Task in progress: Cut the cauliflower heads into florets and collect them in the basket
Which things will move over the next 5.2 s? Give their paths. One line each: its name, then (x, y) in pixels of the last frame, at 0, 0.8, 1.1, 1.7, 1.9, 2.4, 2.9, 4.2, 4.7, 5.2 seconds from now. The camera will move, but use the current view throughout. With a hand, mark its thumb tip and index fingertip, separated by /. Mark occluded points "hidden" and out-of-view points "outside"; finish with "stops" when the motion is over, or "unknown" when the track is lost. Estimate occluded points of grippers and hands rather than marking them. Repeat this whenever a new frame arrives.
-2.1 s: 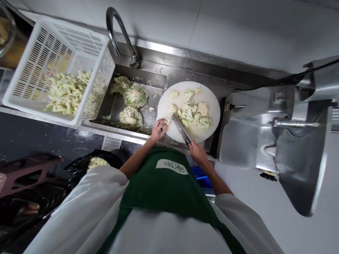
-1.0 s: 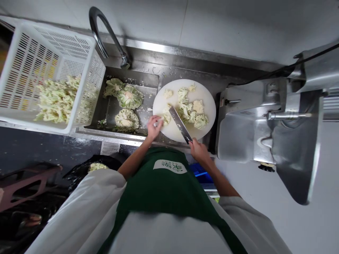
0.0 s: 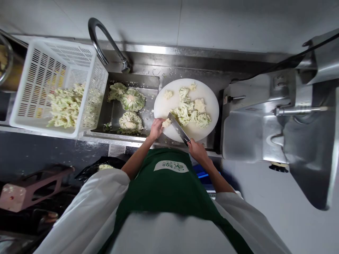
steel cleaver: (179, 128) (176, 129) (171, 125) (171, 137) (173, 131) (176, 130) (172, 129) (205, 128) (202, 126) (200, 124)
pale cauliflower chunk: (166, 123) (165, 124) (165, 124) (172, 117) (172, 117) hidden hidden hidden hidden hidden
round cauliflower chunk: (168, 94) (168, 94) (168, 94) (168, 95) (163, 94) (165, 124) (165, 125) hidden hidden hidden
bunch of cauliflower florets: hidden hidden hidden hidden hidden hidden hidden (170, 118) (107, 106) hidden
left hand: (164, 125)/(165, 121) (166, 126)/(166, 125) (166, 126)/(165, 125) (170, 96)/(165, 91) (165, 99)/(159, 95) (164, 128)/(162, 125) (165, 129)/(164, 127) (175, 125)/(172, 115) (100, 100)/(110, 101) unknown
right hand: (188, 143)/(190, 144) (187, 146)/(188, 147) (182, 139)/(183, 140) (185, 149)/(185, 149) (184, 145)/(184, 146) (185, 145)/(187, 146) (180, 146)/(181, 147) (203, 146)/(202, 148) (202, 144)/(202, 145) (199, 144)/(199, 146)

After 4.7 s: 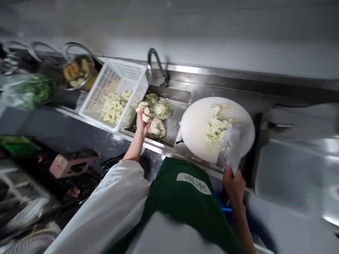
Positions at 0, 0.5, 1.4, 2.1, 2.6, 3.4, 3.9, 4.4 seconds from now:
steel cleaver: (231, 148) (228, 145) (221, 145) (203, 145) (198, 139) (192, 122) (193, 121) (192, 119)
branching cauliflower chunk: hidden hidden (187, 129) (192, 132) (190, 131) (189, 137) stops
right hand: (228, 167)/(227, 168) (225, 166)/(224, 168) (221, 166)/(219, 168) (210, 167)/(211, 169) (206, 160)/(205, 159) (195, 142)/(195, 143) (196, 141)/(197, 141) (197, 137)/(197, 138)

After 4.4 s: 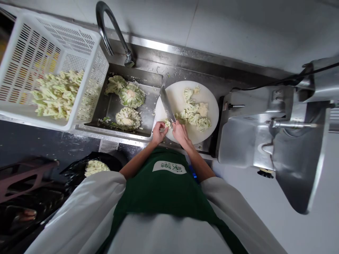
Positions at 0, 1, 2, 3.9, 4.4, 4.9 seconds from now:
steel cleaver: (168, 105) (180, 90) (214, 101) (207, 125) (191, 127) (175, 123)
branching cauliflower chunk: (167, 124) (175, 119) (181, 121) hidden hidden hidden
left hand: (169, 127)/(167, 125) (175, 118)/(174, 119) (184, 127)/(181, 113) (176, 113)/(173, 111) (170, 120)/(170, 115) (169, 121)/(168, 119)
right hand: (174, 123)/(175, 124) (182, 113)/(181, 114) (203, 123)/(201, 123) (202, 142)/(200, 143) (194, 146)/(194, 149) (181, 141)/(181, 142)

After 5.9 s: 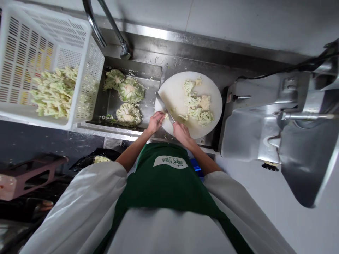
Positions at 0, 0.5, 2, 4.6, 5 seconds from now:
steel cleaver: (166, 109) (207, 120) (205, 126) (191, 123) (192, 124)
large greenish cauliflower chunk: (189, 86) (189, 86) (189, 86) (173, 101) (175, 100)
left hand: (164, 117)/(166, 118) (183, 121)/(188, 121) (184, 126)/(182, 115) (174, 104)/(171, 97) (174, 100)/(174, 96)
right hand: (175, 126)/(175, 127) (208, 140)/(208, 141) (205, 145)/(205, 145) (196, 139)/(196, 141) (196, 141)/(196, 143)

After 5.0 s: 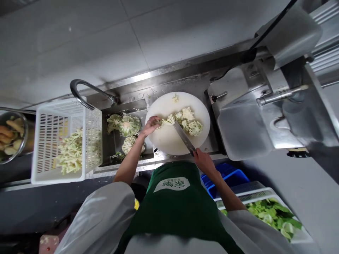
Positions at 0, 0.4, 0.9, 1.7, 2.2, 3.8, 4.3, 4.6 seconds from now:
large greenish cauliflower chunk: (160, 123) hidden hidden (156, 125) (156, 125) (156, 125) (156, 125) (164, 129)
tiny cauliflower floret: (175, 98) (176, 98) (163, 108) (171, 137) (171, 138) hidden hidden hidden
left hand: (160, 124)/(158, 120) (175, 100)/(176, 96) (167, 109)/(165, 105) (171, 141)/(171, 140) (170, 141)/(171, 141) (95, 153)/(98, 158) (133, 134)/(133, 133) (166, 132)/(164, 126)

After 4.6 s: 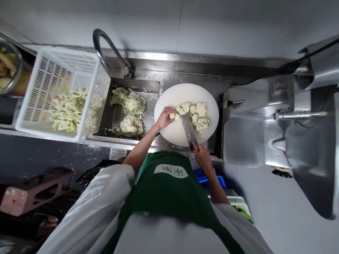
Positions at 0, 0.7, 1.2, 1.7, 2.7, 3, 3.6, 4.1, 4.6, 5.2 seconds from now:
steel cleaver: (190, 132) (184, 128) (178, 118) (177, 116) (174, 113) (169, 115) (173, 111) (169, 110) (176, 109) (162, 108)
large greenish cauliflower chunk: (174, 116) (174, 123) (174, 123) (171, 126) (172, 127) (171, 126) (172, 129) (171, 127) (172, 125) (169, 125)
left hand: (175, 119)/(175, 113) (171, 125)/(172, 120) (172, 126)/(173, 118) (173, 129)/(169, 126) (169, 130)/(169, 130) (169, 130)/(170, 131) (171, 133)/(172, 132) (171, 131)/(173, 131) (168, 130)/(171, 130) (167, 128)/(171, 127)
right hand: (195, 146)/(195, 149) (194, 144)/(195, 146) (184, 132)/(185, 134) (182, 136)/(182, 135) (182, 133)/(183, 134) (180, 133)/(180, 132) (181, 129)/(182, 130) (176, 130)/(177, 129) (183, 127)/(183, 128) (174, 126)/(177, 126)

